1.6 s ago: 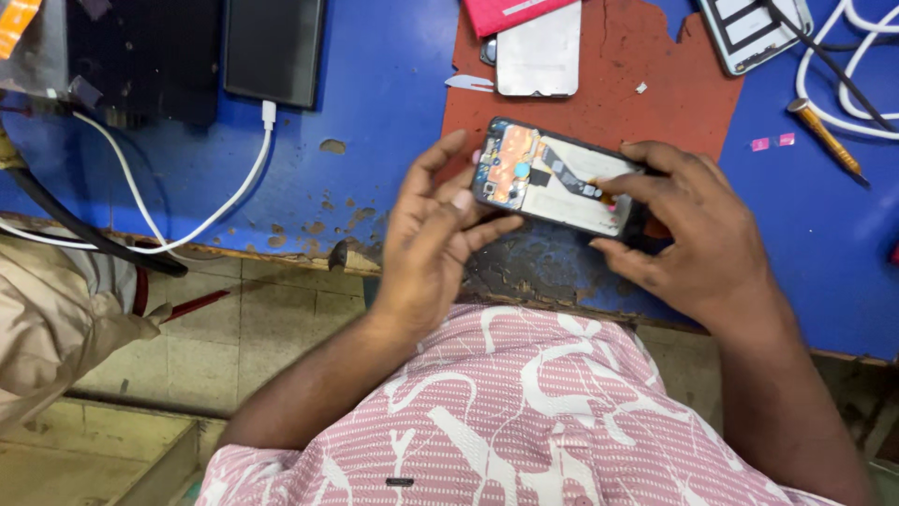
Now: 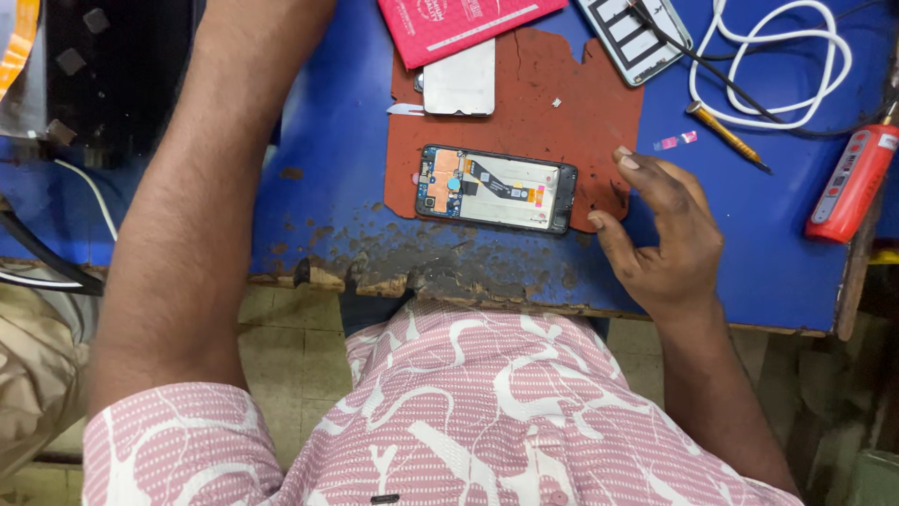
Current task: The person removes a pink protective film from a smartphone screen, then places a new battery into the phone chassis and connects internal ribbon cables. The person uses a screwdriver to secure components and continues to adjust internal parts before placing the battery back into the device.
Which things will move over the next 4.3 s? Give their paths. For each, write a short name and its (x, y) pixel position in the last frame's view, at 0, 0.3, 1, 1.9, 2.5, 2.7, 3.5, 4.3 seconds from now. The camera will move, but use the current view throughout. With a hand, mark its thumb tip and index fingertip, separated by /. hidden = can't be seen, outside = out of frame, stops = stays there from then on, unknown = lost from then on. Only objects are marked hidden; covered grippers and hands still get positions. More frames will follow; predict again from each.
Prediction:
opened black smartphone: (494, 190) (494, 190) (494, 190) (477, 166) (475, 163) (474, 160) (478, 160) (460, 145)
silver-grey phone battery: hidden (432, 1) (546, 200) (528, 175) (492, 167) (489, 163) (482, 152) (459, 149)
right hand: (590, 210)/(626, 163) (598, 208)/(648, 147) (575, 224)/(586, 210) (536, 228)/(532, 166) (502, 217)/(485, 158) (500, 214)/(484, 156) (495, 175)/(484, 149) (468, 152)/(436, 128)

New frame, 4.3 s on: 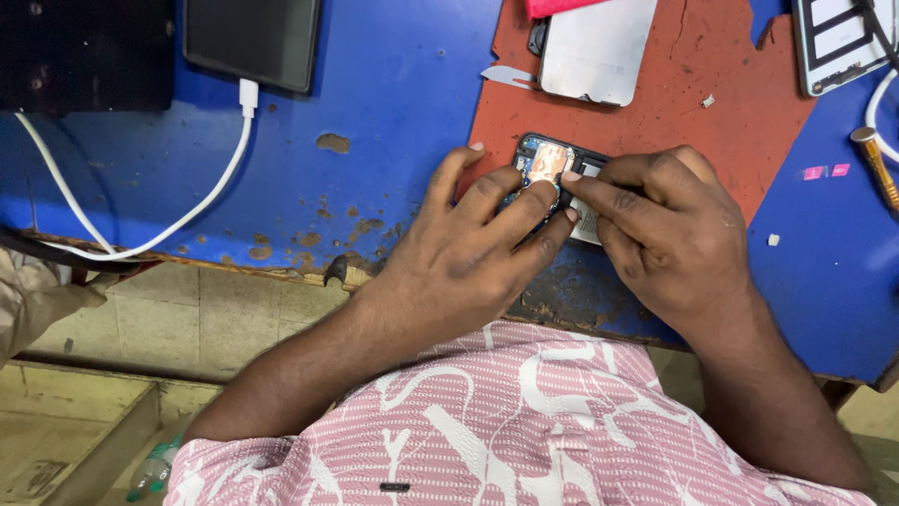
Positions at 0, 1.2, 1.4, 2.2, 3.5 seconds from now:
opened black smartphone: (591, 194) (583, 191) (583, 193) (587, 212) (813, 179)
silver-grey phone battery: (593, 204) (586, 204) (583, 206) (607, 219) hidden
left hand: (539, 247)/(564, 215) (536, 248)/(554, 217) (535, 247)/(554, 218) (527, 265)/(552, 234) (800, 241)/(835, 115)
right hand: (598, 205)/(573, 175) (602, 203)/(568, 177) (586, 204)/(560, 177) (629, 248)/(648, 219) (759, 240)/(786, 207)

